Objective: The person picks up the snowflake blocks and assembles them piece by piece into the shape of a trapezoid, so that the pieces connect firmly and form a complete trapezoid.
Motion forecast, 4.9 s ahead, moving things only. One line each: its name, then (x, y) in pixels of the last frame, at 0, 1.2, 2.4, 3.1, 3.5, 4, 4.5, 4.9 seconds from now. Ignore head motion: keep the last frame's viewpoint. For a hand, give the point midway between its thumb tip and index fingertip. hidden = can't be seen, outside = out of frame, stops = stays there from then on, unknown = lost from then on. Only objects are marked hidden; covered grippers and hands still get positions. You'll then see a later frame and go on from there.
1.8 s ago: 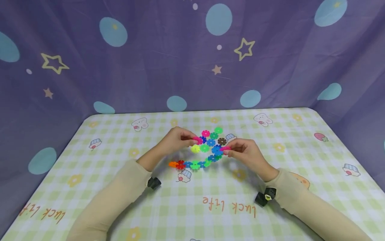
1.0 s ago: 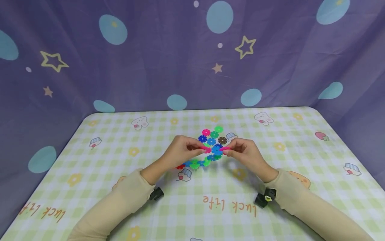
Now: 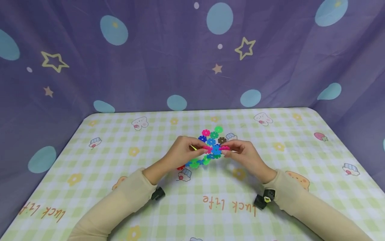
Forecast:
multicolored snowflake block chain: (206, 161) (208, 160) (213, 164) stops
pink snowflake block: (208, 149) (209, 147) (214, 152) (215, 156) (216, 154) (218, 152) stops
left hand: (204, 151) (206, 148) (192, 145) (191, 147) (190, 147) (190, 147) (189, 147) (198, 148)

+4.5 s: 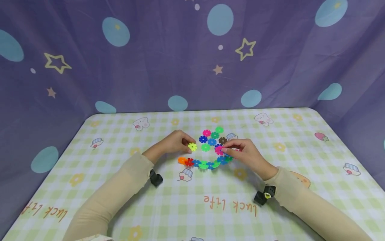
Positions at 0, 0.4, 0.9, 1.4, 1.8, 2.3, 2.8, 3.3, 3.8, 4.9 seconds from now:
yellow snowflake block: (192, 147) (202, 147) (209, 151) (208, 150) (208, 151) (209, 151) (210, 153) stops
left hand: (190, 147) (199, 148) (206, 152) (206, 151) (205, 152) (207, 152) (207, 154) (208, 153) (208, 155) (198, 140)

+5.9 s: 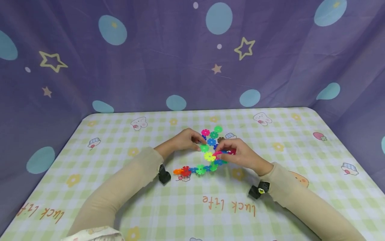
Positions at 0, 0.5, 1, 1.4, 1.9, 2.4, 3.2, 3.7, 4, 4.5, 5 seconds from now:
multicolored snowflake block chain: (213, 167) (215, 167) (216, 165) (214, 163) (215, 162) (214, 162) (216, 163) (216, 163) (217, 163) (219, 163) (224, 165)
pink snowflake block: (218, 154) (219, 153) (220, 151) (219, 149) (220, 148) (219, 148) (221, 150) (222, 151) (223, 151) (225, 150) (231, 151)
yellow snowflake block: (210, 157) (211, 155) (212, 152) (211, 150) (211, 149) (211, 149) (214, 151) (213, 152) (215, 153) (217, 151) (223, 153)
light green snowflake block: (204, 148) (201, 148) (200, 144) (199, 145) (202, 147) (203, 147) (206, 148) (207, 150) (208, 150) (210, 149) (215, 153)
left hand: (199, 147) (197, 147) (196, 143) (194, 144) (196, 145) (197, 146) (200, 149) (200, 152) (202, 152) (201, 146) (192, 134)

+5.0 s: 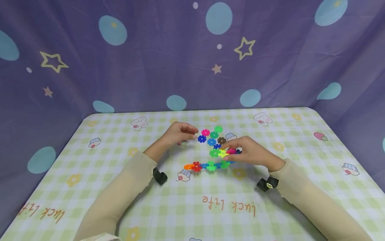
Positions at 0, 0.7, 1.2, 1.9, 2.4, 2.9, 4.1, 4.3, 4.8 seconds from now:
dark blue snowflake block: (202, 139) (202, 139) (201, 140) (200, 142) (199, 141) (198, 141) (203, 145) stops
left hand: (192, 134) (197, 138) (197, 140) (197, 141) (197, 142) (197, 142) (201, 146) stops
right hand: (217, 155) (216, 151) (215, 154) (215, 156) (216, 151) (216, 149) (213, 147) stops

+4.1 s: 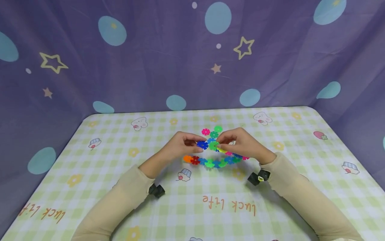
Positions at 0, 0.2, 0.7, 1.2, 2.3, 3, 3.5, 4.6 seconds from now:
multicolored snowflake block chain: (223, 162) (223, 163) (223, 163) (223, 163) (222, 162) (228, 168) stops
yellow snowflake block: (221, 150) (221, 151) (222, 152) (222, 152) (221, 153) (228, 160) hidden hidden
light green snowflake block: (214, 145) (214, 147) (213, 148) (214, 147) (213, 149) (219, 159) (220, 158) (223, 155)
dark blue snowflake block: (203, 145) (203, 145) (203, 146) (205, 146) (206, 148) (212, 161) (212, 159) (214, 157)
left hand: (200, 146) (201, 145) (201, 147) (202, 147) (203, 149) (199, 139) (200, 131) (202, 133)
right hand: (213, 146) (212, 148) (212, 148) (212, 148) (208, 150) (216, 158) (214, 157) (209, 160)

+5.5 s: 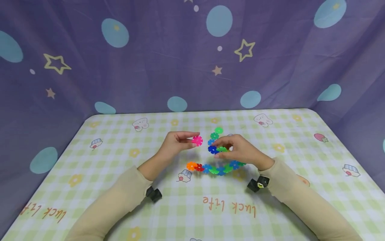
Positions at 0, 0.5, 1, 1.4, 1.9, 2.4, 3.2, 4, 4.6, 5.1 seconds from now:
multicolored snowflake block chain: (228, 168) (228, 168) (227, 169) (227, 169) (227, 170) (228, 170) (231, 172) (247, 182) stops
light green snowflake block: (221, 150) (221, 149) (220, 150) (220, 150) (220, 151) (220, 153) (225, 154) (237, 161) (235, 159) (235, 166)
dark blue snowflake block: (214, 149) (212, 149) (212, 150) (211, 150) (211, 151) (211, 153) (216, 155) (229, 163) stops
pink snowflake block: (197, 141) (201, 148) (201, 149) (202, 148) (203, 149) (204, 151) (208, 154) (221, 164) stops
left hand: (193, 139) (197, 147) (198, 149) (197, 145) (199, 148) (200, 150) (204, 151) (204, 142) (208, 143) (208, 144)
right hand: (208, 152) (207, 152) (207, 153) (207, 153) (207, 154) (207, 156) (212, 157) (224, 165) (221, 163) (220, 162)

